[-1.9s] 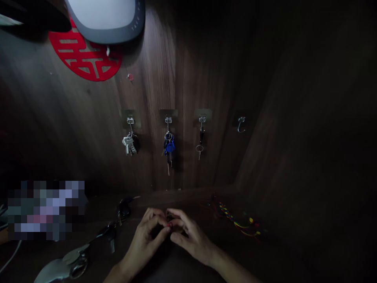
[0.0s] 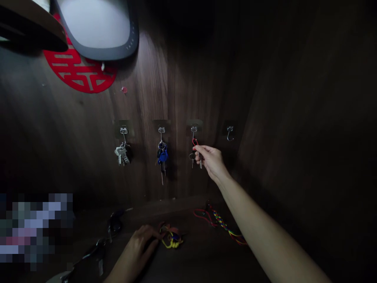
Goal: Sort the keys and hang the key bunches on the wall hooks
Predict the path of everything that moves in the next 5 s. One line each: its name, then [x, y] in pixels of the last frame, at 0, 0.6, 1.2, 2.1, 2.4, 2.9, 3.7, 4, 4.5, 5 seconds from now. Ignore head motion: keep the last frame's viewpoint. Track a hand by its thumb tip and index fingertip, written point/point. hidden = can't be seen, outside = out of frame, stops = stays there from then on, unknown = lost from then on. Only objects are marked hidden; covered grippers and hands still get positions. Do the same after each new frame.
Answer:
keys with yellow cord: [173, 242] [173, 242] [173, 242] [158, 256] [175, 237] [172, 232] [160, 253] [165, 244] [179, 220] [192, 181]
brass key with brown strap: [170, 230] [170, 230] [157, 231] [145, 223] [147, 225] [149, 225] stops
left hand: [159, 240]/[163, 241] [154, 233]/[160, 231] [148, 220]/[147, 223] [135, 214]/[133, 218] [141, 222]/[143, 216] [162, 239]/[167, 230] [163, 234]/[162, 248] [162, 231]/[167, 243] [166, 245]/[168, 245] [166, 242]/[166, 243]
right hand: [195, 146]/[194, 150] [194, 166]/[195, 160] [181, 224]/[177, 225] [166, 250]/[168, 251] [176, 221]/[179, 226] [176, 218]/[177, 221] [162, 236]/[162, 239] [167, 229]/[168, 232] [185, 200]/[185, 204] [194, 166]/[195, 169]

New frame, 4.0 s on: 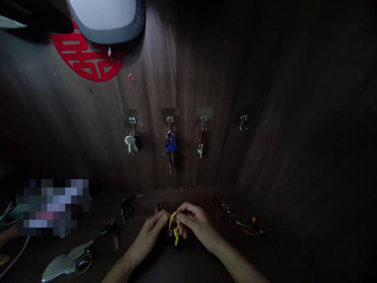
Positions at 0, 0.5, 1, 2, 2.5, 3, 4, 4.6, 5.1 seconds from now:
keys with yellow cord: [174, 227] [188, 206] [201, 171] [201, 142] stops
keys with red cord: [214, 204] [214, 204] [214, 204] [214, 204] [214, 204] [214, 204] [192, 215] [183, 223] [179, 223]
left hand: [171, 216]/[176, 227] [175, 229]/[176, 229] [174, 226]/[175, 227] [174, 226]/[173, 228] [175, 226]/[174, 228] [174, 227]/[175, 229] [173, 223]/[175, 218] [181, 236]/[182, 228] [174, 228]/[176, 232]
right hand: [176, 214]/[177, 217] [194, 189]/[194, 193] [204, 155]/[204, 159] [203, 133]/[204, 138] [208, 157]/[204, 154] [222, 188]/[218, 188] [193, 213]/[193, 216] [183, 214]/[186, 218] [182, 216]/[181, 223]

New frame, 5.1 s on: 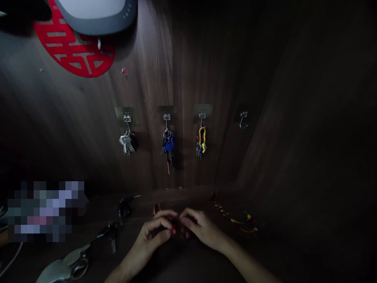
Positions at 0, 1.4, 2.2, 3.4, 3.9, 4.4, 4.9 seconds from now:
keys with red cord: [176, 230] [182, 232] [183, 226] [212, 144] [204, 146] [200, 143] [200, 143]
left hand: [172, 231]/[175, 235] [173, 227]/[180, 213] [173, 233]/[179, 213] [171, 232]/[177, 233] stops
right hand: [180, 218]/[180, 225] [178, 240]/[176, 229] [181, 218]/[178, 228] [209, 134]/[209, 139] [201, 138]/[201, 142] [209, 157]/[205, 153] [221, 184]/[215, 184]

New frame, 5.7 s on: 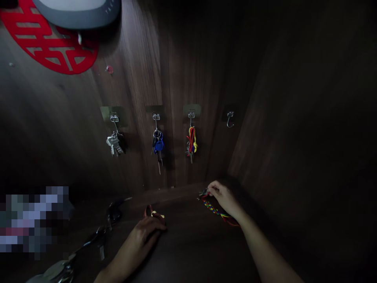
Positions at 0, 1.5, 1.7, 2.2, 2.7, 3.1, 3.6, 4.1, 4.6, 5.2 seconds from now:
key with multicolored braided cord: [216, 208] [180, 205] [180, 203] [199, 204] [195, 171] [193, 134] [199, 131] [196, 145] [192, 150] [192, 150]
brass key with brown strap: [151, 212] [155, 221] [156, 222] [157, 220] [155, 219] [155, 219] [155, 219] [155, 219] [155, 219] [149, 223]
left hand: [161, 232]/[168, 233] [150, 214]/[153, 206] [152, 214]/[155, 207] [154, 216]/[157, 217] [158, 219]/[161, 225] [157, 220]/[160, 228] [157, 220]/[160, 228] [154, 220]/[159, 227] [146, 215]/[151, 214] [135, 210]/[141, 207]
right hand: [208, 188]/[208, 191] [179, 207]/[180, 205] [182, 198]/[184, 206] [191, 183]/[191, 197] [195, 163]/[190, 165] [192, 132]/[192, 130] [199, 128]/[200, 126] [196, 152]/[197, 152] [197, 175]/[196, 173] [168, 223]/[159, 221]

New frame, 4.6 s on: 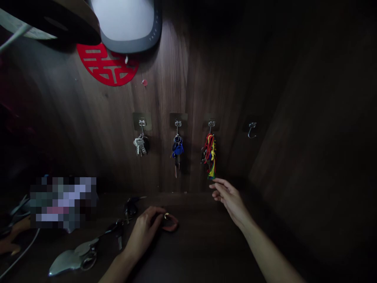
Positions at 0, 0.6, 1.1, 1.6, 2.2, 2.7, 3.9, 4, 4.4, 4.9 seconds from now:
brass key with brown strap: [170, 222] [165, 223] [175, 226] [177, 224] [181, 227] [196, 207] [212, 147] stops
left hand: [163, 214]/[167, 215] [152, 208]/[157, 207] [173, 240]/[176, 228] [168, 216]/[170, 221] [175, 227]/[176, 233] [173, 229]/[176, 229] [172, 232]/[176, 235] [172, 231]/[176, 235] [171, 232]/[176, 235] [166, 229]/[173, 229]
right hand: [214, 183]/[213, 181] [183, 226]/[174, 222] [180, 233]/[178, 235] [181, 221]/[182, 221] [177, 232]/[177, 230] [196, 201]/[196, 207] [215, 135]/[215, 141] [216, 139]/[215, 143] [216, 165]/[216, 158] [208, 206]/[205, 203]

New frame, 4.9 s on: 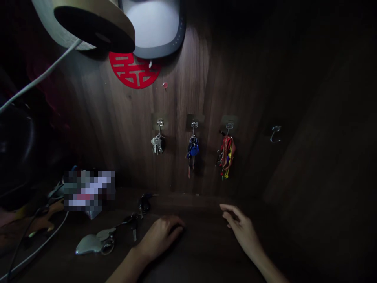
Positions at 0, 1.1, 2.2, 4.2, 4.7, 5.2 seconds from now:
black key bunch with clasp: [130, 223] hidden [164, 226] [284, 158] [272, 158] [269, 157]
black key bunch with fob: [145, 204] [145, 204] [213, 222] [219, 219] stops
left hand: [180, 228]/[186, 229] [175, 219]/[179, 205] [173, 222]/[169, 221] unknown
right hand: [223, 210]/[219, 207] [216, 221]/[210, 222] [222, 219]/[223, 224] [289, 143]/[286, 146] [273, 148]/[271, 151] [250, 184]/[247, 183]

